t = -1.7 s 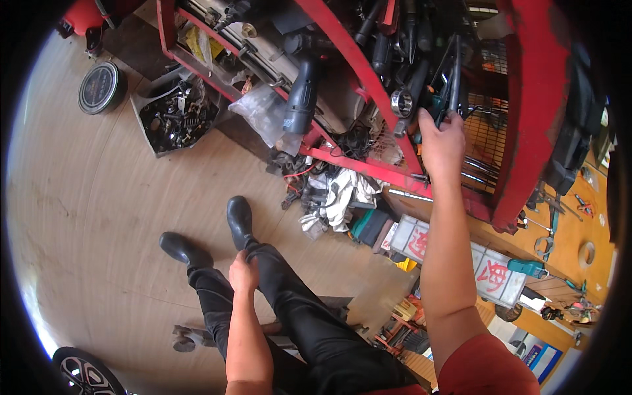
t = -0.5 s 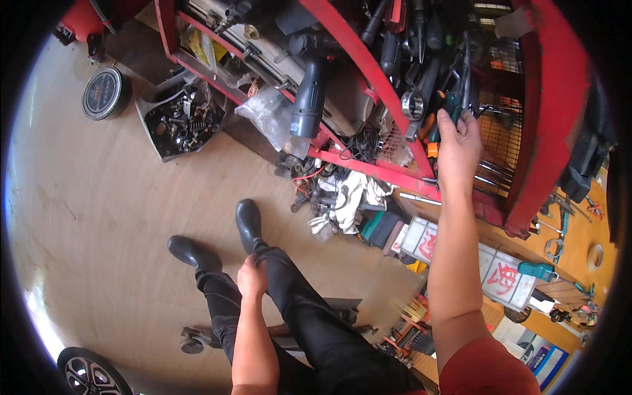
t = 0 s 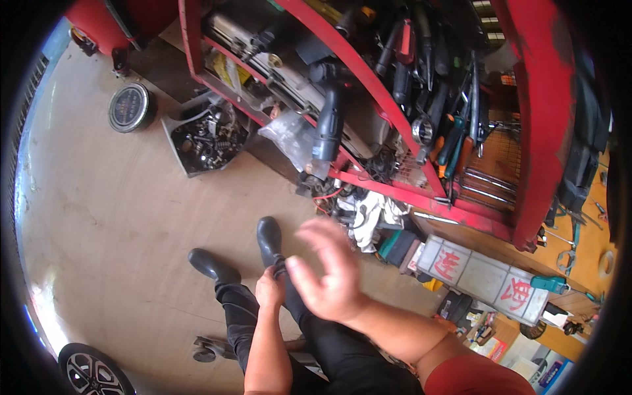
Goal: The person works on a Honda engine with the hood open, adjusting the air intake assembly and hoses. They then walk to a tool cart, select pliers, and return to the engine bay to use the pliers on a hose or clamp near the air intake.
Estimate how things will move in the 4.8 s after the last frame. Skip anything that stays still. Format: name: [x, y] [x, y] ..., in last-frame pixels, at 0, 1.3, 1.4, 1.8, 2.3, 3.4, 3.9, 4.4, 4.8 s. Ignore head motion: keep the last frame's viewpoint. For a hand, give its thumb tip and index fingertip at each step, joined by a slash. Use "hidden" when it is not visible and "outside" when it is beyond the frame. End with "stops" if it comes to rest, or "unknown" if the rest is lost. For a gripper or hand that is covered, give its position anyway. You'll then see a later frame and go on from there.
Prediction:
black long-nose pliers: hidden hidden hidden hidden hidden [146, 180] [149, 122] [158, 124] [157, 122]
left hand: [283, 274]/[277, 269] [142, 139]/[135, 126] [161, 110]/[158, 92] [413, 16]/[432, 16] outside [171, 196]/[170, 183] [336, 164]/[355, 138] [414, 164]/[440, 143] [440, 170]/[451, 151]
right hand: [299, 260]/[307, 233] [191, 201]/[192, 181] [199, 194]/[202, 176] [176, 212]/[175, 191] [178, 213]/[174, 189] [166, 210]/[157, 145] [164, 171]/[166, 144] [164, 173]/[161, 148] [159, 174]/[154, 151]

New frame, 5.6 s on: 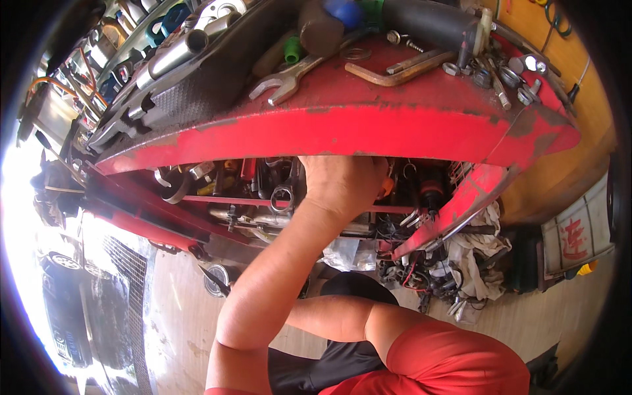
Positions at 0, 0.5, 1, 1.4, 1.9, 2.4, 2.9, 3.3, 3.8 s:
red-handled hose clamp pliers: hidden [330, 172] [299, 178] [239, 265] [249, 309] [247, 376] outside hidden hidden
black long-nose pliers: [215, 280] [219, 278] [222, 276] [225, 275] [251, 262] [308, 230] hidden hidden hidden
orange plastic pry tool: [387, 186] [345, 165] [345, 169] [345, 169] [345, 169] [345, 169] hidden hidden hidden
left hand: [376, 152]/[367, 135] [314, 144]/[316, 130] [284, 177]/[280, 160] [215, 304]/[239, 291] [234, 337]/[257, 330] outside/[263, 391] outside unknown
right hand: [230, 315]/[226, 308] [230, 308]/[226, 304] [232, 306]/[228, 302] [232, 306]/[228, 303] [263, 334]/[269, 311] [303, 287]/[326, 227] [341, 162]/[353, 149] outside unknown

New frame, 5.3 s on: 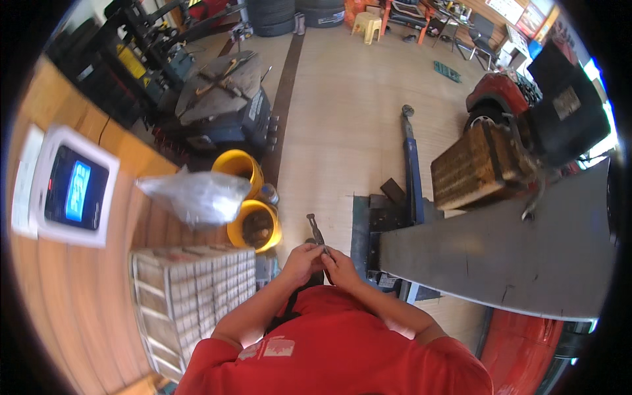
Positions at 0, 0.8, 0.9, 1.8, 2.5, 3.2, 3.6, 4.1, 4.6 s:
red-handled hose clamp pliers: [320, 245] [335, 88] [341, 71] [429, 40] [454, 27] [494, 47] [510, 59] [523, 77] [525, 81]
left hand: [321, 247]/[325, 250] [313, 100]/[315, 106] [310, 89]/[311, 94] [407, 25]/[408, 29] [445, 24]/[449, 28] [486, 39]/[491, 46] [505, 53]/[506, 57] [521, 73]/[521, 76] [525, 80]/[526, 85]
right hand: [323, 257]/[321, 250] [342, 84]/[336, 91] [346, 69]/[339, 74] [433, 42]/[429, 40] [456, 26]/[452, 25] [495, 47]/[493, 46] [512, 59]/[511, 57] [525, 77]/[524, 75] [526, 81]/[525, 83]

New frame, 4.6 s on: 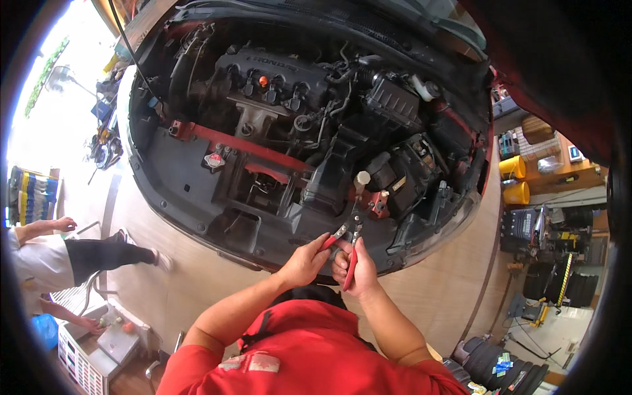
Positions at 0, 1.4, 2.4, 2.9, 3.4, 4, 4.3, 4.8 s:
red-handled hose clamp pliers: [348, 241] [340, 85] [358, 64] [359, 61] [352, 57] [353, 65] [344, 73] [345, 75]
left hand: [327, 252]/[328, 232] [326, 89]/[329, 86] [346, 53]/[341, 64] [341, 31]/[348, 48] [336, 35]/[344, 51] [335, 47]/[347, 58] [335, 60]/[345, 66] [334, 59]/[344, 70]
right hand: [361, 237]/[332, 239] [347, 88]/[344, 88] [360, 72]/[362, 71] [362, 58]/[364, 60] [358, 60]/[362, 63] [363, 70]/[364, 68] [351, 82]/[354, 78] [349, 84]/[352, 84]

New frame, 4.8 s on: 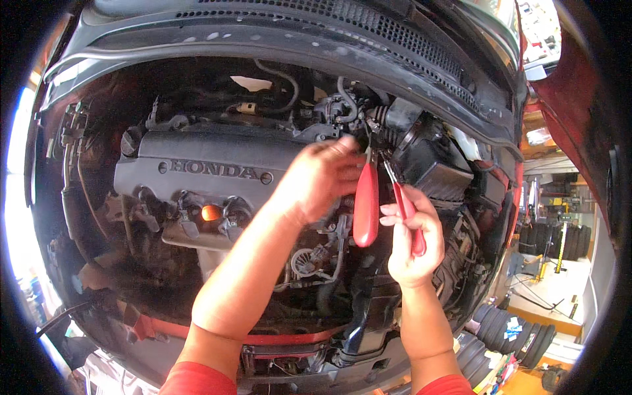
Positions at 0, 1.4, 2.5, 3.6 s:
red-handled hose clamp pliers: [383, 188] [377, 157] [396, 129] [386, 108]
left hand: [345, 131]/[361, 142] [362, 130]/[363, 113] [394, 131]/[399, 108] [372, 105]/[378, 89]
right hand: [395, 220]/[403, 221] [388, 179]/[396, 178] [403, 130]/[422, 135] [372, 83]/[380, 103]

